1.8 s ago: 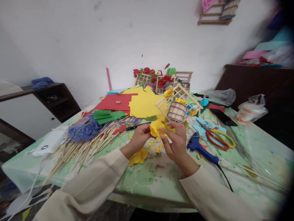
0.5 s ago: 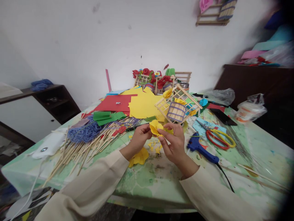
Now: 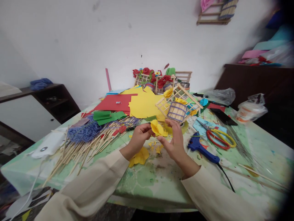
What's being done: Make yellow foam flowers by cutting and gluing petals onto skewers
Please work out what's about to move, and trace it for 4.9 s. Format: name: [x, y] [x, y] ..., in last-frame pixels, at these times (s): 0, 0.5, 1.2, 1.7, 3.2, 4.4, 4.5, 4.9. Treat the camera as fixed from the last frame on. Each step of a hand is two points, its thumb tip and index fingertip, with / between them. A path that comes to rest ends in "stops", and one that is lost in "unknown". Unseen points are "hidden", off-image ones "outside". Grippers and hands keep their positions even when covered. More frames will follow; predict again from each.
left hand: [156, 130]/[156, 132] [161, 138]/[162, 136] [158, 133]/[157, 130] [154, 129]/[154, 126] [156, 132]/[156, 128] [156, 130]/[156, 130] [157, 131]/[157, 131] [159, 133]/[160, 132]
right hand: [158, 136]/[164, 121] [155, 136]/[161, 124] [152, 133]/[162, 119] [155, 133]/[164, 121] [152, 143]/[153, 131] [158, 129]/[158, 129] stops

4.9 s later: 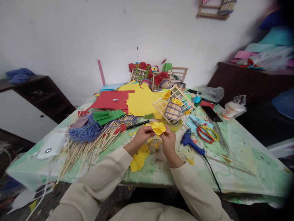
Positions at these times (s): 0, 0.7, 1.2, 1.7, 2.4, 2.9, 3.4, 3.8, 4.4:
yellow foam flower on a stem: [158, 128] [158, 129] [146, 120] [138, 115] [138, 116] [124, 109] [132, 115] [136, 114] [138, 118]
yellow foam petal cutout: [144, 151] [144, 151] [143, 152] [147, 141] stops
yellow foam petal cutout: [137, 162] [137, 162] [137, 162] [137, 162] [137, 162] [132, 164] [148, 137] [151, 137] [151, 136]
left hand: [158, 134]/[158, 132] [158, 135]/[157, 133] [146, 124]/[145, 123] [143, 121]/[140, 120] [142, 122]/[139, 121] [131, 113]/[128, 114] [138, 119]/[134, 118] [141, 120]/[137, 118] [144, 123]/[141, 120]
right hand: [157, 131]/[157, 129] [155, 132]/[156, 128] [145, 146]/[147, 142] [149, 139]/[153, 143] [154, 137]/[155, 140] [135, 162]/[137, 157] [151, 134]/[152, 135] [153, 133]/[153, 135] [154, 132]/[153, 130]

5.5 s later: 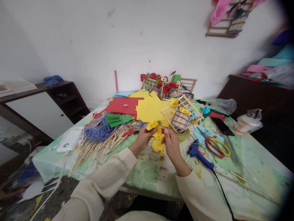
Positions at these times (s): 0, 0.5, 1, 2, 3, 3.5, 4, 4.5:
yellow foam flower on a stem: [152, 125] [154, 126] [153, 128] [156, 133] [161, 125] [156, 128] [150, 124] [165, 124]
yellow foam petal cutout: [158, 133] [157, 137] [156, 140] [156, 137] [161, 127] [156, 130] [150, 125] [164, 126]
left hand: [157, 131]/[156, 128] [152, 128]/[152, 125] [156, 132]/[152, 123] [157, 137]/[148, 119] [156, 131]/[153, 128] [156, 130]/[155, 132] [152, 126]/[149, 127] [163, 129]/[163, 127]
right hand: [163, 130]/[159, 129] [159, 138]/[157, 138] [158, 140]/[156, 140] [153, 140]/[155, 134] [160, 134]/[159, 138] [153, 140]/[154, 143] [179, 145]/[179, 145] [198, 156]/[199, 153]

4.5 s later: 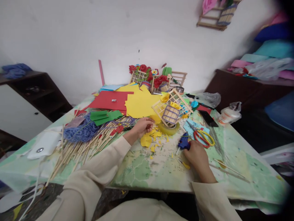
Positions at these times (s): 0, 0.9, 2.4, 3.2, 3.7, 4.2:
yellow foam flower on a stem: [155, 120] [164, 125] [163, 124] [158, 112] [148, 103] [155, 115]
yellow foam petal cutout: [155, 121] [163, 126] [162, 125] [157, 113] [148, 104] [154, 116]
blue hot glue gun: [185, 144] [174, 138] [173, 140] [176, 138] [177, 144] [179, 147]
left hand: [154, 124]/[154, 123] [162, 131]/[163, 130] [159, 129]/[160, 130] [154, 119]/[156, 119] [147, 111]/[147, 110] [150, 120]/[151, 121]
right hand: [187, 148]/[188, 146] [170, 141]/[173, 144] [169, 143]/[173, 147] [173, 141]/[176, 144] [177, 147]/[181, 142] [162, 124]/[163, 127]

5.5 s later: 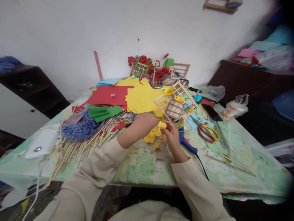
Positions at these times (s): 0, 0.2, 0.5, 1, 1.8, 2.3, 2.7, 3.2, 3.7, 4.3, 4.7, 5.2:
yellow foam flower on a stem: [159, 129] [163, 127] [167, 125] [163, 126] [160, 125] [148, 113] [150, 123] [151, 139] [148, 141] [149, 141] [152, 137] [156, 141]
yellow foam petal cutout: [149, 138] [149, 138] [149, 138] [149, 138] [149, 138] [149, 136] [162, 124] [171, 114] [169, 113] [172, 116] [161, 121] [162, 125]
yellow foam petal cutout: [159, 128] [163, 126] [167, 123] [163, 125] [160, 124] [148, 111] [150, 122] [151, 138] [148, 140] [149, 139] [152, 136] [156, 139]
left hand: [153, 123]/[153, 127] [161, 122]/[161, 122] [160, 113]/[157, 113] [163, 116]/[162, 120] [160, 115]/[159, 117] [147, 105]/[146, 107] [151, 109]/[150, 113] [156, 128]/[156, 131] [155, 129]/[158, 133] [156, 129]/[159, 132] [157, 126]/[159, 129] [157, 129]/[157, 133]
right hand: [161, 127]/[162, 122] [165, 125]/[166, 121] [170, 123]/[171, 120] [165, 126]/[167, 119] [168, 126]/[168, 121] [151, 134]/[153, 132] [166, 121]/[167, 123] [176, 113]/[177, 114] [173, 118]/[172, 118] [175, 118]/[172, 113] [168, 124]/[165, 121] [168, 118]/[167, 120]

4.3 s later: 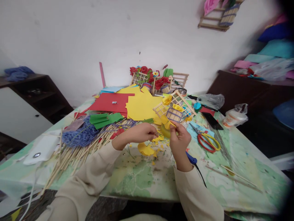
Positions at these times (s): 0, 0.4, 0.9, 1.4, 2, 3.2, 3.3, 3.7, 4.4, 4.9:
yellow foam flower on a stem: [147, 149] [149, 145] [153, 149] [154, 146] [156, 146] [158, 136] [157, 135] [156, 136] [160, 144] [162, 142]
yellow foam petal cutout: [169, 125] [158, 129] [160, 134] [158, 138] [159, 141] [159, 130] [158, 130] [157, 131] [160, 140] [161, 137]
yellow foam petal cutout: [147, 148] [149, 144] [153, 148] [154, 145] [156, 146] [158, 135] [157, 134] [156, 135] [160, 142] [162, 141]
left hand: [154, 137]/[157, 140] [155, 134]/[157, 138] [155, 137]/[154, 141] [164, 133]/[164, 133] [159, 142]/[160, 140] [161, 127]/[158, 128] [161, 127]/[158, 129] [160, 130]/[158, 129] [164, 137]/[160, 139] [161, 138]/[165, 137]
right hand: [172, 126]/[170, 122] [165, 133]/[162, 130] [165, 127]/[164, 129] [164, 127]/[163, 129] [173, 125]/[172, 127] [168, 129]/[163, 127] [167, 130]/[162, 128] [165, 131]/[161, 131] [163, 131]/[164, 133] [167, 129]/[167, 133]

